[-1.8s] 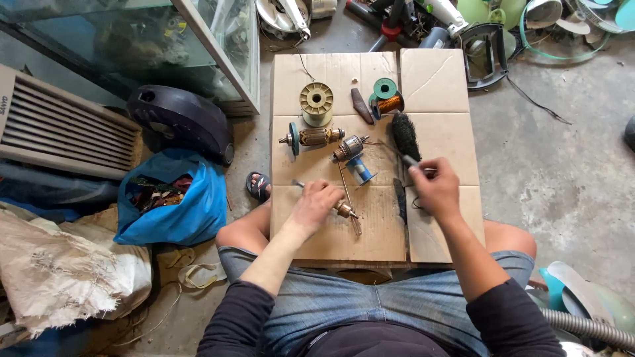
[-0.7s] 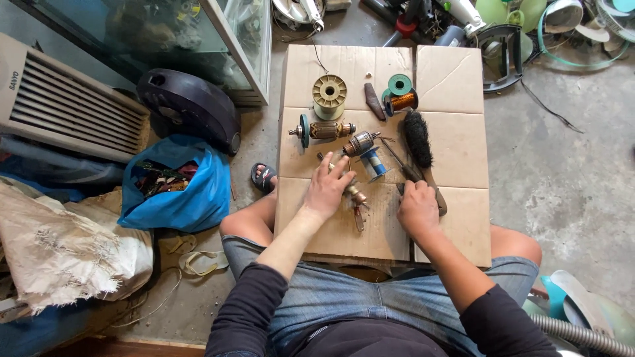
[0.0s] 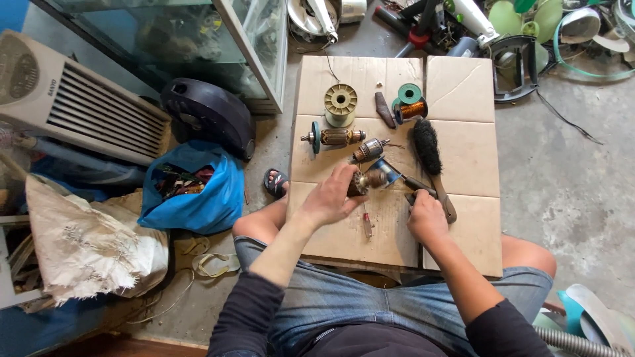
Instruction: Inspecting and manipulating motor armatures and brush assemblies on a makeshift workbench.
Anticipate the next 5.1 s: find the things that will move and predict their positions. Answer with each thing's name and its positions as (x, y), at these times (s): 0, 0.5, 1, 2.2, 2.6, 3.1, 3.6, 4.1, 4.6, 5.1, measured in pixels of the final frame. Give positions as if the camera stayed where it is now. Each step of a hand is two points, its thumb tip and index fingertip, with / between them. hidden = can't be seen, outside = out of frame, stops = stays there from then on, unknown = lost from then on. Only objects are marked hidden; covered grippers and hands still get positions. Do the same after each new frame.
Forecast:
bare motor armature with long shaft: (361, 182) (361, 210) (361, 220) (352, 237) (344, 217) (347, 199) (367, 182) (375, 194) stops
small dark scraper blade: (410, 199) (404, 204) (398, 212) (418, 163) (385, 166) (393, 184) (399, 184) (398, 185) (400, 181) (404, 192)
blue plastic spool: (387, 173) (387, 173) (387, 173) (387, 173) (380, 169) (387, 199) (380, 202) (381, 209) hidden hidden
left hand: (366, 199)/(357, 171) (373, 228)/(365, 205) (372, 229)/(371, 216) (352, 203)/(366, 208) (341, 193)/(352, 192) (348, 187)/(348, 183) (381, 193)/(372, 169) (390, 203)/(388, 188) stops
right hand: (412, 208)/(419, 199) (408, 212)/(417, 205) (401, 217)/(407, 211) (421, 168)/(416, 161) (378, 185)/(389, 170) (381, 192)/(384, 197) (385, 193)/(381, 196) (387, 193)/(385, 199) (386, 187)/(383, 190) (391, 202)/(388, 197)

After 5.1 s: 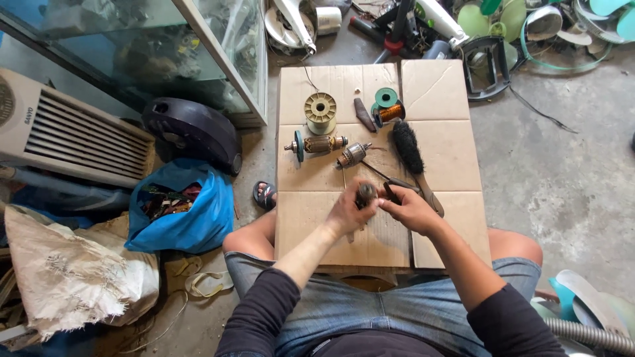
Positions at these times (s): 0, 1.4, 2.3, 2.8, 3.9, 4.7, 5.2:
bare motor armature with long shaft: (364, 196) (336, 182) (318, 179) (365, 183) (372, 189) stops
small dark scraper blade: (391, 193) (390, 149) hidden hidden (387, 204) (390, 192) (389, 195)
large beige ribbed spool: (320, 112) (320, 112) (373, 165) (377, 200) (372, 201) stops
left hand: (376, 204)/(374, 189) (339, 165)/(340, 168) (340, 190)/(333, 172) (384, 198)/(374, 176) (363, 172)/(383, 186) (365, 176)/(384, 186) (367, 178)/(382, 190)
right hand: (382, 204)/(378, 199) (381, 155)/(390, 143) (361, 186)/(368, 146) (366, 218)/(379, 174) (379, 199)/(383, 204) (392, 189)/(388, 188) (388, 196)/(388, 195)

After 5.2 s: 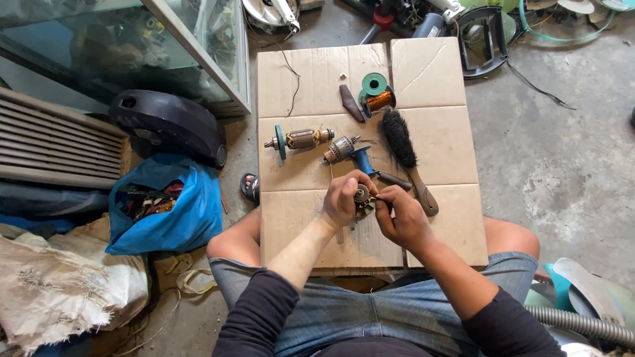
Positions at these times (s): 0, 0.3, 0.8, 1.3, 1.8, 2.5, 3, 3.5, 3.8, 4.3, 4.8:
left hand: (355, 180)/(371, 191) (359, 180)/(379, 177) (364, 189)/(368, 185) (363, 190)/(368, 186) (360, 201)/(365, 186) stops

